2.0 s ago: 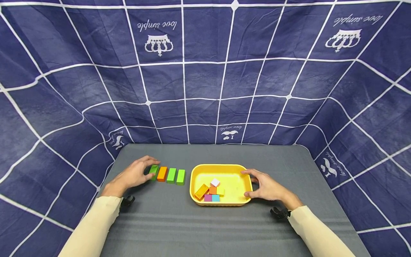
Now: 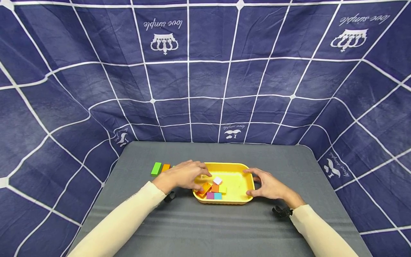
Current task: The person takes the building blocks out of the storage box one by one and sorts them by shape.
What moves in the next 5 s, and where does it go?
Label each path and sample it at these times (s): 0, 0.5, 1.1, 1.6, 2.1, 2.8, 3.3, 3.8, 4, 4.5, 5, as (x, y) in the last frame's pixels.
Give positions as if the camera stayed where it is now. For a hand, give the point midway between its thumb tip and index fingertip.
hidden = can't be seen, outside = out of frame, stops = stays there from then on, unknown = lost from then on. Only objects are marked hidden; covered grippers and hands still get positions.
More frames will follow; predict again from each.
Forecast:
orange rectangular block: (205, 190) (205, 189) (206, 187) (206, 185) (205, 181) (198, 174) (189, 172) (183, 172) (179, 171) (174, 170) (165, 170)
left hand: (204, 186) (205, 192) (205, 190) (206, 188) (205, 182) (197, 176) (189, 174) (180, 173) (178, 172) (172, 171) (161, 170)

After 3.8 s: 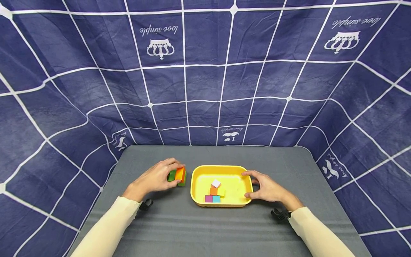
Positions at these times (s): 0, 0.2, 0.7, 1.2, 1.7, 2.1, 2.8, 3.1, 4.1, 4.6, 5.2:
orange rectangular block: (180, 175) (177, 174) (171, 173) (163, 173) (155, 172) (149, 171) (145, 171) stops
left hand: (178, 176) (176, 175) (169, 174) (159, 173) (151, 172) (147, 170) (143, 171) (143, 173) (148, 169) (165, 168) (194, 173)

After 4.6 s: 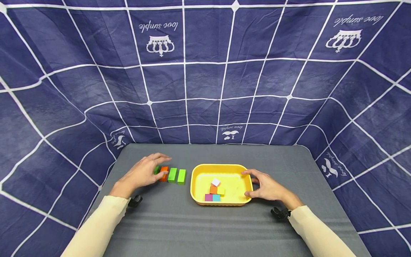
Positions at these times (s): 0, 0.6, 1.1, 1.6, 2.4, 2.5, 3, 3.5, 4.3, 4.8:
pink cube: (216, 182) (216, 182) (216, 182) (216, 182) (213, 180) (213, 180) (213, 179) (208, 177) (194, 175) (184, 177)
left hand: (165, 167) (194, 172) (212, 182) (216, 187) (212, 184) (212, 184) (212, 182) (210, 180) (193, 178) (183, 178)

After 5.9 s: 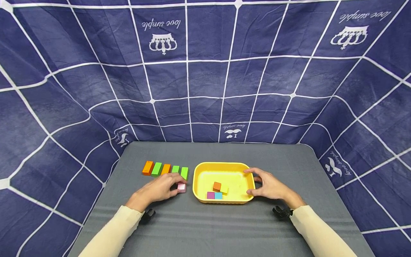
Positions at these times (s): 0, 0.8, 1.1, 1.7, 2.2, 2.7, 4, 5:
orange cube: (217, 186) (217, 186) (217, 186) (217, 186) (217, 186) (217, 186) (214, 183) (202, 177)
left hand: (180, 190) (180, 190) (186, 180) (212, 177) (220, 185) (218, 188) (214, 186) (201, 180)

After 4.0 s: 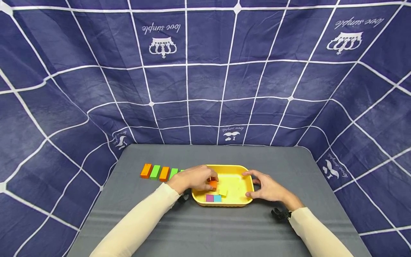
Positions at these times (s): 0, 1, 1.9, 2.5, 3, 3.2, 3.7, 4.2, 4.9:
orange cube: (213, 185) (201, 180) (187, 175) (177, 179) (171, 185) (171, 188) stops
left hand: (213, 188) (200, 182) (184, 177) (174, 181) (169, 187) (168, 189) (169, 192) (169, 192) (171, 185)

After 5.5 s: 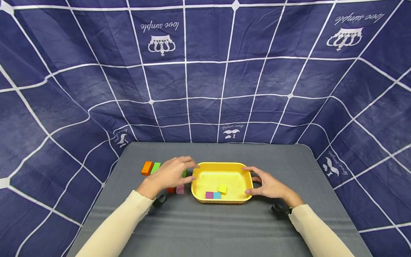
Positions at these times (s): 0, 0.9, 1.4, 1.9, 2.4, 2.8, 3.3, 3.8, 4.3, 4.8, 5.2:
yellow cube: (223, 189) (223, 189) (223, 187) (223, 185) (223, 185) (222, 184) (218, 184) (210, 181) (204, 177) (197, 174) (189, 172)
left hand: (194, 176) (224, 185) (226, 191) (224, 191) (225, 190) (224, 189) (219, 187) (211, 183) (205, 180) (196, 176) (189, 175)

